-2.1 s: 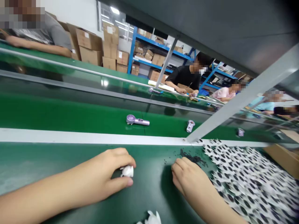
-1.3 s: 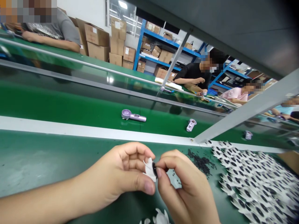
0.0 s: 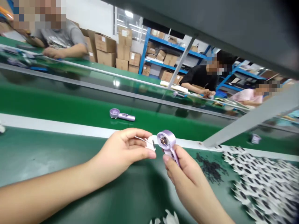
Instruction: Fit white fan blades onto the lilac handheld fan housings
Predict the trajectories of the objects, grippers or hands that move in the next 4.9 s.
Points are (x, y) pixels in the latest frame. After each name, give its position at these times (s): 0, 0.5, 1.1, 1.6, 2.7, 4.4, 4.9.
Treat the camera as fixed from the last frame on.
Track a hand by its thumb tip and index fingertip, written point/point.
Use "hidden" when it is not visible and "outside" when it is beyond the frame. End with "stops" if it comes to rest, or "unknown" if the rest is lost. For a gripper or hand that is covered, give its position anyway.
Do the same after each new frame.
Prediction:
white fan blade: (150, 144) (154, 150) (148, 154) hidden hidden hidden hidden
lilac handheld fan housing: (169, 147) (167, 157) (158, 162) (164, 124) (132, 116) stops
white fan blade: hidden hidden hidden outside (157, 172) (147, 146) (151, 150)
left hand: (158, 155)/(151, 139) (161, 160)/(151, 144) (159, 154)/(148, 148) outside (159, 183)/(158, 174) (152, 155)/(150, 144) (154, 155)/(154, 148)
right hand: (164, 157)/(162, 155) (164, 165)/(163, 167) (157, 174)/(154, 171) (167, 126)/(169, 126) (177, 160)/(177, 164) unknown

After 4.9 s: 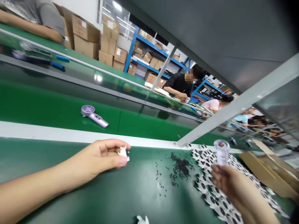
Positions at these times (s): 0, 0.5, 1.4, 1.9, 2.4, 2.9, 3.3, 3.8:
white fan blade: (124, 154) (124, 150) (121, 149) (148, 124) hidden hidden hidden hidden
lilac handheld fan housing: hidden (124, 157) (122, 156) (150, 133) (140, 125) stops
white fan blade: hidden hidden hidden hidden hidden (107, 214) (124, 188) (138, 179)
left hand: (126, 159)/(128, 151) (129, 162)/(125, 145) (125, 159)/(119, 150) (128, 180)/(133, 160) outside outside/(113, 212) (124, 197)/(127, 189) (135, 178)/(134, 174)

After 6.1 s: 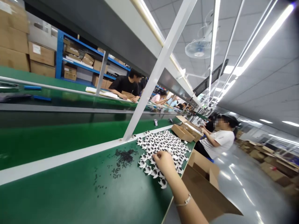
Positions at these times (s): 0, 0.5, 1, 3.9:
right hand: (155, 154)/(158, 157) (156, 154)/(157, 158) (126, 177)/(123, 179) unknown

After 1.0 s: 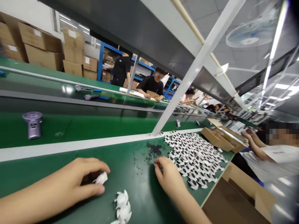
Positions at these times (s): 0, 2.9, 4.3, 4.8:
lilac handheld fan housing: (178, 123) (178, 123) (178, 123) (142, 113)

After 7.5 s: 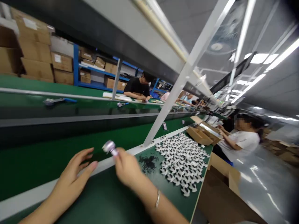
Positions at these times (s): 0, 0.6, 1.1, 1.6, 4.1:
lilac handheld fan housing: (113, 150) (101, 144) stops
white fan blade: hidden outside (115, 218) (111, 191) (110, 184)
lilac handheld fan housing: (165, 126) (165, 126) (165, 126) hidden (120, 183)
left hand: (95, 163)/(92, 150) outside unknown
right hand: (116, 157)/(115, 152) (144, 172)/(142, 174) (138, 198)/(139, 203) (133, 197)/(130, 197) (117, 193)/(117, 179)

